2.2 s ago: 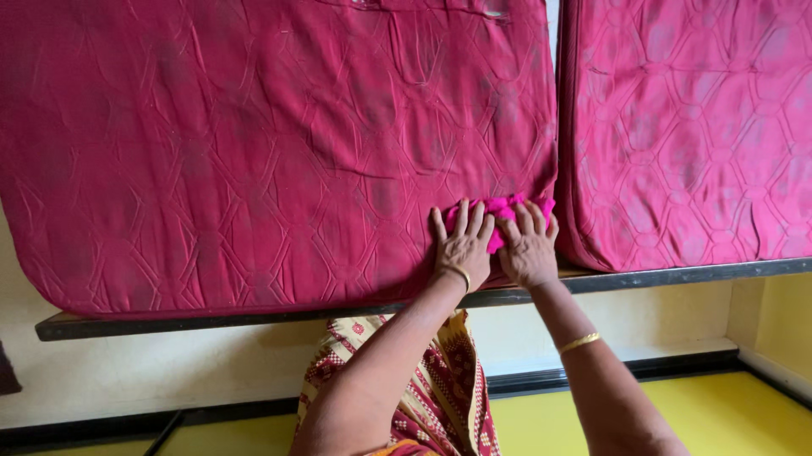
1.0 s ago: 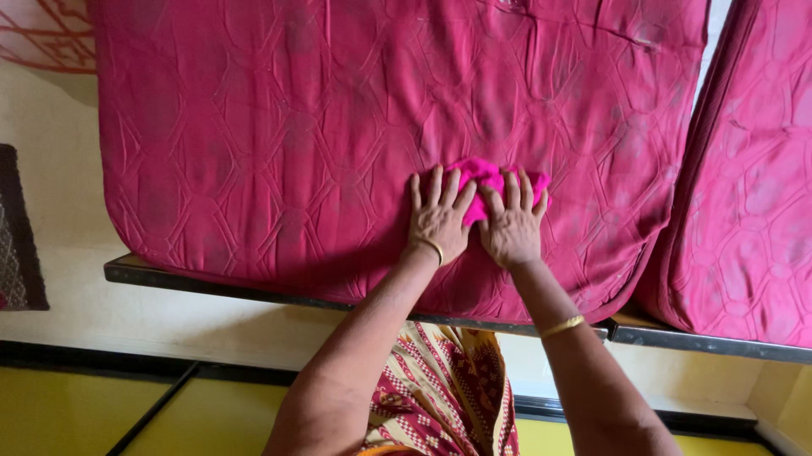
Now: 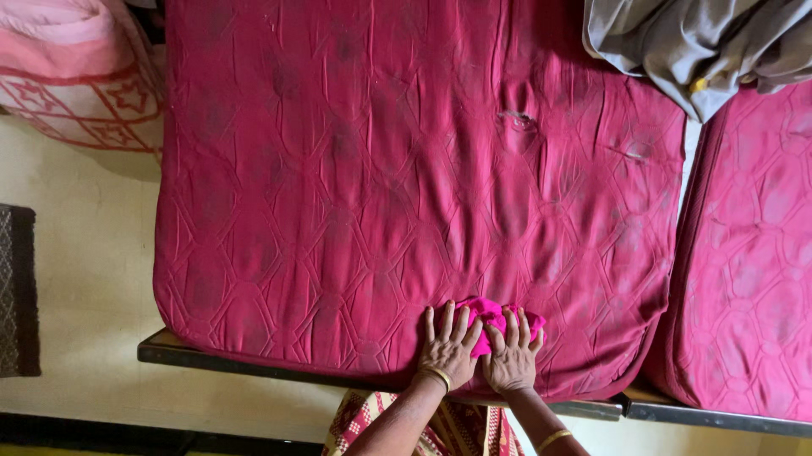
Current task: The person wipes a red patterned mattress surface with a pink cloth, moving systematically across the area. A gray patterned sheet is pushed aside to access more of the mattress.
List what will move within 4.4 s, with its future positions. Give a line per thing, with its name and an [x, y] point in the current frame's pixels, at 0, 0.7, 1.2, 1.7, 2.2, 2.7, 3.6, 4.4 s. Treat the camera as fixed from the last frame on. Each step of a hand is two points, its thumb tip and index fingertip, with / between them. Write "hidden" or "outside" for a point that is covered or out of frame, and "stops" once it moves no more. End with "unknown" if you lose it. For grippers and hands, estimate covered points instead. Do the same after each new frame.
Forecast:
bright pink wiping cloth: [492, 323] [509, 259] [543, 83] [527, 127] [513, 162] [500, 195] [454, 303] [446, 91]
left hand: [477, 355]/[479, 315] [489, 271]/[503, 243] [515, 129]/[521, 79] [511, 162]/[510, 124] [498, 197]/[497, 158] [486, 230]/[486, 190] [431, 326]/[437, 296] [427, 132]/[423, 89]
right hand: [485, 352]/[489, 319] [520, 279]/[516, 247] [528, 120]/[537, 82] [514, 164]/[524, 132] [501, 197]/[511, 166] [489, 229]/[500, 198] [461, 328]/[451, 297] [439, 132]/[440, 94]

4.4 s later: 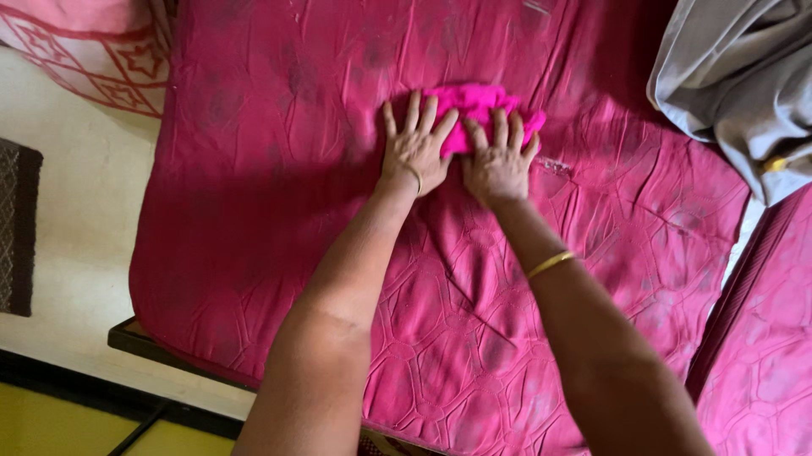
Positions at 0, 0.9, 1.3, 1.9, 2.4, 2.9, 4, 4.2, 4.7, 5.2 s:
bright pink wiping cloth: [477, 115] [428, 222] [414, 280] [416, 290] [413, 287] [410, 283] [380, 392] [409, 383] [381, 371] [326, 336]
left hand: [448, 157]/[452, 109] [410, 256]/[413, 215] [390, 318]/[395, 274] [391, 327]/[394, 285] [390, 321]/[393, 280] [391, 317]/[393, 277] [353, 423]/[366, 382] [378, 399]/[398, 373] [350, 388]/[375, 359] [297, 348]/[314, 321]
right hand: [462, 159]/[470, 117] [418, 259]/[429, 225] [405, 317]/[414, 283] [401, 323]/[411, 293] [399, 320]/[407, 291] [399, 316]/[407, 288] [374, 414]/[382, 388] [420, 405]/[423, 377] [372, 390]/[388, 367] [340, 358]/[332, 329]

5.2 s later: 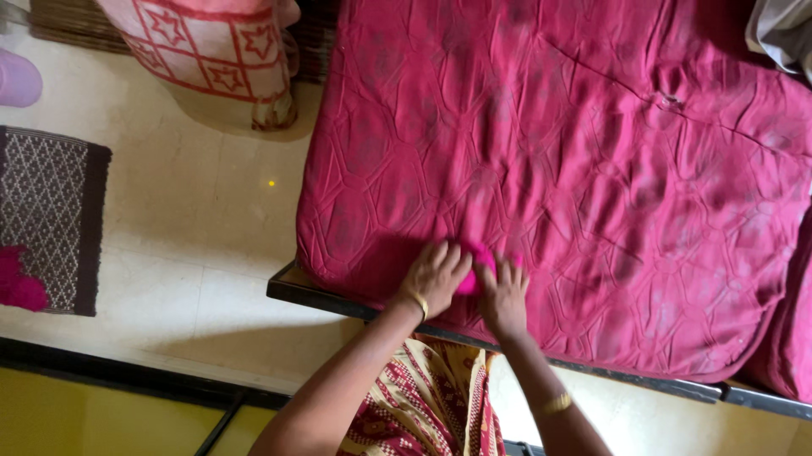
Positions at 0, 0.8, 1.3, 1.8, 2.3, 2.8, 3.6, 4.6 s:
bright pink wiping cloth: [477, 266] [465, 206] [462, 215] [457, 216] [529, 33] outside [470, 67] outside
left hand: [452, 279]/[468, 252] [445, 233]/[458, 194] [442, 241]/[456, 200] [442, 242]/[450, 205] [506, 46]/[521, 18] [494, 14]/outside [451, 95]/[459, 55] [391, 13]/outside
right hand: [488, 287]/[481, 260] [453, 232]/[462, 205] [452, 246]/[459, 219] [452, 247]/[457, 220] [532, 66]/[537, 34] [504, 25]/outside [458, 103]/[472, 70] [401, 9]/outside

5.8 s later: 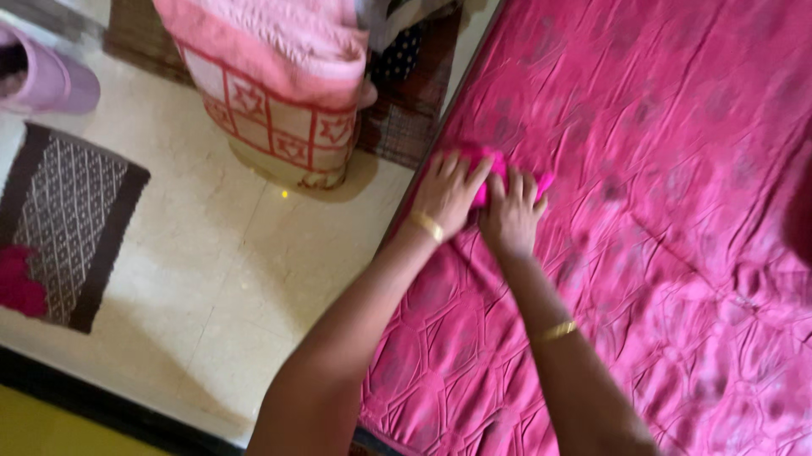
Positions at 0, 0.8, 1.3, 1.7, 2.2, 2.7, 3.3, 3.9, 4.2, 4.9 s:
bright pink wiping cloth: [490, 175] [456, 220] [435, 263] [516, 215] [499, 270] [481, 300] [479, 298] [482, 297] [475, 310] [435, 223]
left hand: [468, 187]/[487, 151] [429, 243]/[442, 207] [408, 288]/[421, 250] [493, 230]/[510, 199] [475, 301]/[491, 258] [462, 328]/[478, 289] [466, 319]/[477, 287] [463, 328]/[477, 289] [456, 342]/[471, 301] [404, 243]/[413, 215]
right hand: [483, 205]/[491, 169] [434, 250]/[447, 217] [425, 295]/[429, 258] [512, 250]/[515, 217] [482, 298]/[497, 268] [467, 325]/[480, 299] [465, 327]/[478, 298] [468, 327]/[483, 298] [461, 338]/[479, 309] [437, 241]/[434, 212]

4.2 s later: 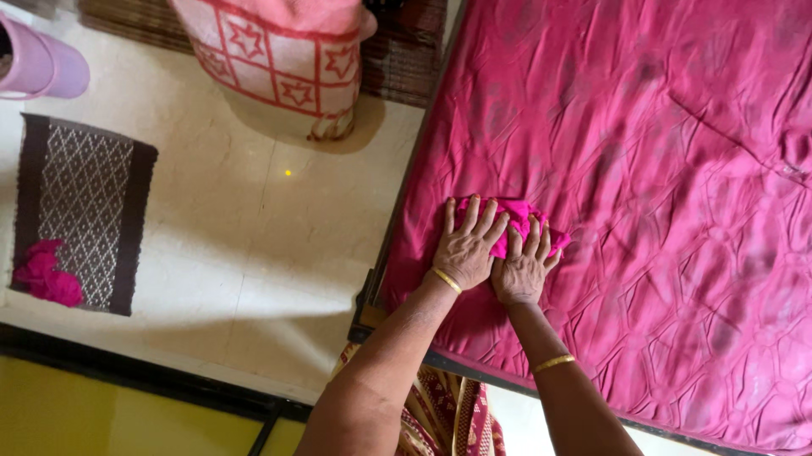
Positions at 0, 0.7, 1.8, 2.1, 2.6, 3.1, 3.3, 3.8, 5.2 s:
bright pink wiping cloth: [509, 224] [459, 136] [417, 228] [406, 267] [427, 232] [426, 298] [434, 319] [517, 256] [600, 204]
left hand: [494, 257]/[504, 213] [429, 165]/[436, 130] [400, 248]/[400, 222] [382, 297]/[386, 266] [408, 270]/[408, 225] [418, 334]/[415, 294] [425, 358]/[428, 314] [494, 273]/[499, 244] [595, 233]/[614, 194]
right hand: [497, 255]/[511, 224] [464, 156]/[458, 124] [397, 254]/[402, 227] [405, 292]/[397, 262] [422, 266]/[421, 231] [427, 333]/[426, 299] [445, 352]/[437, 319] [522, 278]/[511, 253] [619, 232]/[620, 196]

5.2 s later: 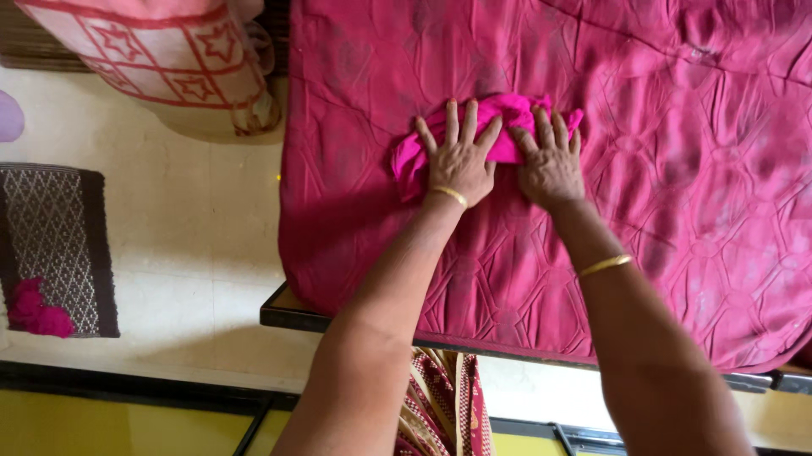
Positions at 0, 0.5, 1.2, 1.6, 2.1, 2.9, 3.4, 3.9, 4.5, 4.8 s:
bright pink wiping cloth: [490, 132] [491, 223] [490, 231] [489, 234] [488, 206] [582, 84] [581, 164] [670, 87] [691, 95] [682, 147]
left hand: [489, 165]/[497, 118] [495, 254]/[494, 214] [493, 257]/[491, 220] [492, 257]/[491, 218] [494, 217]/[507, 189] [591, 113]/[586, 72] [585, 195]/[581, 157] [656, 116]/[674, 76] [697, 132]/[700, 90] [685, 183]/[689, 143]
right hand: [520, 159]/[512, 119] [502, 254]/[510, 218] [500, 260]/[506, 233] [500, 266]/[502, 238] [523, 229]/[517, 200] [598, 118]/[611, 81] [593, 197]/[611, 162] [697, 123]/[709, 85] [704, 142]/[712, 102] [696, 184]/[710, 152]

